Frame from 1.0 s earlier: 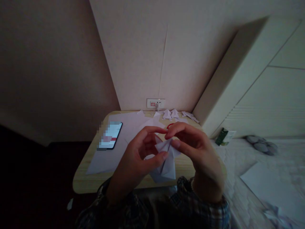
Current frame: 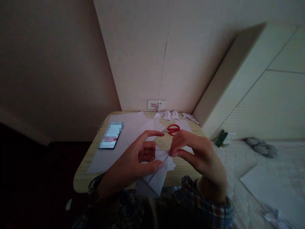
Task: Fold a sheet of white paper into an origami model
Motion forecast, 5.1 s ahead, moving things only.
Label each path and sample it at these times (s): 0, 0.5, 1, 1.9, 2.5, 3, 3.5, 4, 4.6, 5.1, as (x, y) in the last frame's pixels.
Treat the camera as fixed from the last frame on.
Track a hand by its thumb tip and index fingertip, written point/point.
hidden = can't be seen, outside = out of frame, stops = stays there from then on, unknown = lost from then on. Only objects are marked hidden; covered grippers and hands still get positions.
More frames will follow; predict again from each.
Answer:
white folded origami paper: (156, 170) (156, 156) (152, 140) (157, 134) (157, 132) (159, 133) (157, 133) (156, 135) (160, 138) (156, 138)
left hand: (168, 165)/(164, 138) (161, 147)/(155, 129) (154, 134)/(141, 116) (161, 138)/(157, 139) (158, 138)/(157, 138) (157, 139)/(159, 142) (157, 142)/(157, 145) (157, 143)/(153, 146) (158, 141)/(157, 145) (156, 138)/(154, 145)
right hand: (170, 155)/(169, 158) (172, 138)/(173, 140) (152, 143)/(161, 151) (158, 135)/(164, 141) (157, 137)/(160, 142) (159, 136)/(164, 142) (159, 137)/(164, 142) (157, 136)/(168, 145) (161, 133)/(168, 145) (158, 138)/(164, 145)

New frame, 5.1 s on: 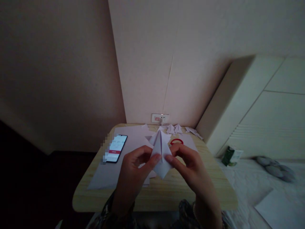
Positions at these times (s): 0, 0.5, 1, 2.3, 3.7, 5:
white folded origami paper: (161, 154) (157, 152) (156, 151) (155, 145) (164, 157) (171, 151)
left hand: (161, 154)/(158, 162) (161, 153)/(157, 155) (160, 153)/(158, 155) (158, 149)/(149, 141) (168, 164)/(159, 147) (142, 143)/(134, 130)
right hand: (163, 154)/(168, 163) (162, 156)/(164, 157) (165, 154)/(170, 162) (163, 151)/(165, 151) (172, 152)/(173, 154) (182, 148)/(184, 152)

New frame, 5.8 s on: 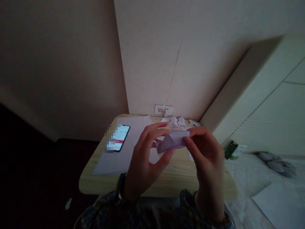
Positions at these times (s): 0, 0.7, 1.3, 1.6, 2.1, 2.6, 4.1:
white folded origami paper: (172, 141) (173, 142) (169, 142) (169, 143) (166, 143) (164, 147) (175, 152)
left hand: (171, 148)/(172, 132) (164, 145)/(164, 139) (161, 142)/(167, 138) (163, 143)/(165, 141) (160, 140)/(164, 140) (159, 141)/(166, 143) (163, 143)/(164, 148)
right hand: (183, 137)/(187, 138) (180, 139)/(182, 138) (174, 140)/(174, 142) (173, 140)/(174, 144) (175, 142)/(168, 142) (175, 146)/(166, 150) (181, 149)/(179, 145)

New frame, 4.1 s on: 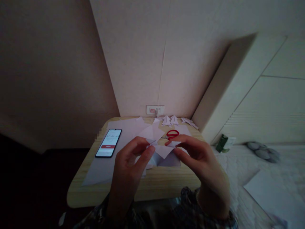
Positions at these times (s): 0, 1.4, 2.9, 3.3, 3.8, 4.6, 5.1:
left hand: (152, 145)/(153, 150) (154, 146)/(156, 149) (151, 147)/(150, 154) (156, 149)/(156, 153) (157, 151)/(159, 153) (154, 151)/(157, 156) (158, 152)/(160, 151)
right hand: (170, 149)/(167, 146) (166, 147)/(169, 152) (166, 145)/(171, 152) (167, 145)/(171, 152) (163, 148)/(169, 153) (163, 147)/(169, 150) (161, 146)/(161, 147)

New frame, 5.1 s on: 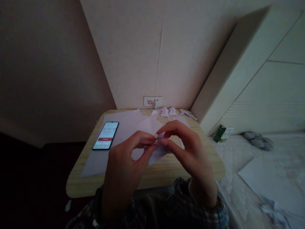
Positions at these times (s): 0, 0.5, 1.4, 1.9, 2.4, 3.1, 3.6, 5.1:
white folded origami paper: (160, 146) (159, 143) (158, 134) (157, 135) (160, 134) (162, 133) (161, 131) (160, 127)
left hand: (155, 143)/(156, 141) (157, 140)/(157, 139) (149, 133)/(142, 127) (158, 141)/(149, 124) (162, 145)/(149, 125) (166, 146)/(151, 126) (165, 143)/(150, 125) (160, 139)/(147, 125)
right hand: (158, 137)/(158, 138) (160, 139)/(160, 138) (165, 144)/(164, 138) (162, 144)/(163, 150) (165, 137)/(165, 142) (163, 140)/(166, 145) (161, 138)/(166, 143) (163, 135)/(165, 139)

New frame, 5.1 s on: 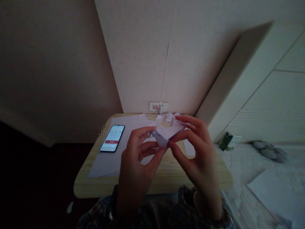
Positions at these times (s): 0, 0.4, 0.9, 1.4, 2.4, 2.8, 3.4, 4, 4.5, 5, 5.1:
white folded origami paper: (167, 133) (166, 134) (165, 137) (173, 158) (167, 153) (168, 156) (170, 158) (170, 157) (168, 152) stops
left hand: (167, 145)/(155, 130) (167, 144)/(154, 131) (161, 147)/(157, 128) (161, 156)/(175, 137) (167, 142)/(162, 125) (170, 145)/(162, 128) (179, 157)/(165, 132) (180, 154)/(169, 136) (175, 152)/(162, 129) (172, 147)/(159, 134) (172, 147)/(159, 135)
right hand: (169, 141)/(171, 145) (168, 143)/(169, 146) (173, 145)/(172, 145) (181, 145)/(173, 141) (179, 140)/(177, 146) (180, 152)/(177, 162) (179, 152)/(186, 167) (180, 153)/(187, 167) (176, 148)/(179, 158) (170, 150)/(173, 146) (170, 153)/(176, 140)

